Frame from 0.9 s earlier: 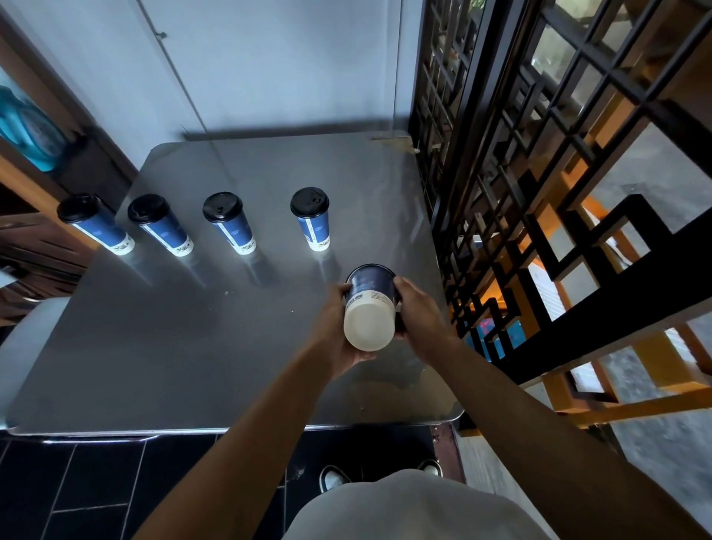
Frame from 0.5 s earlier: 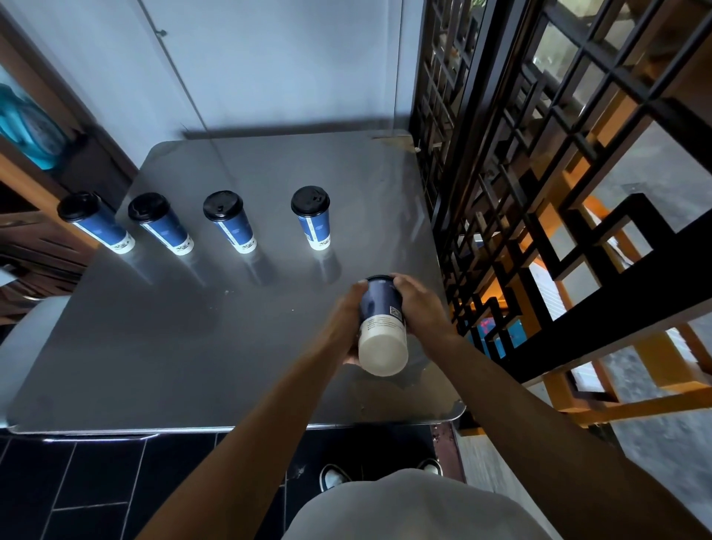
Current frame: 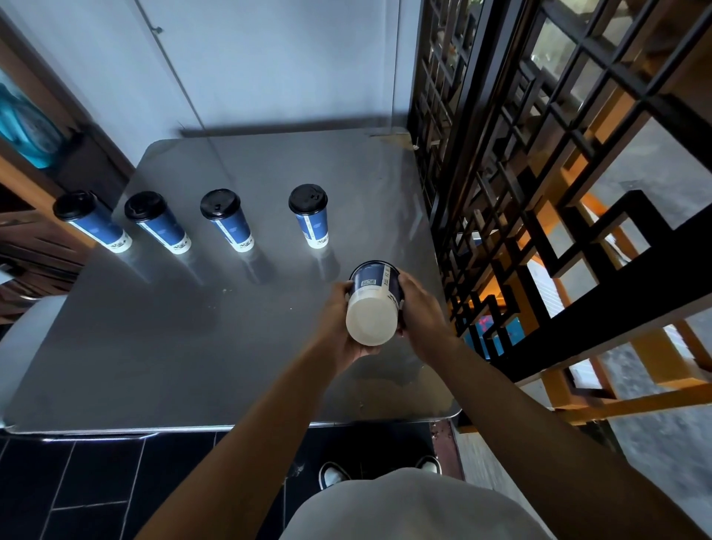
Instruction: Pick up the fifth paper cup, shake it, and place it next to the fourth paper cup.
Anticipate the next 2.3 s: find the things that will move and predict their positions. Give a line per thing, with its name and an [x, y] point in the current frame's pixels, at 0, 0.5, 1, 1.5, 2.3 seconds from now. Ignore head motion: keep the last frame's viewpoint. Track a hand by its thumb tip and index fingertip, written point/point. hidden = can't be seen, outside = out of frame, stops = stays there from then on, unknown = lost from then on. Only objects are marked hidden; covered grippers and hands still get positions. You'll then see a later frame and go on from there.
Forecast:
blue and white paper cup with black lid: [374, 301] [379, 307] [375, 298] [369, 305] [372, 279]
left hand: [352, 286]/[374, 301] [361, 283]/[381, 306] [357, 282]/[374, 305] [363, 295]/[338, 293] [361, 305]/[359, 273]
right hand: [403, 279]/[382, 284] [396, 268]/[385, 276] [392, 274]/[379, 286] [376, 298]/[369, 302] [370, 305]/[382, 285]

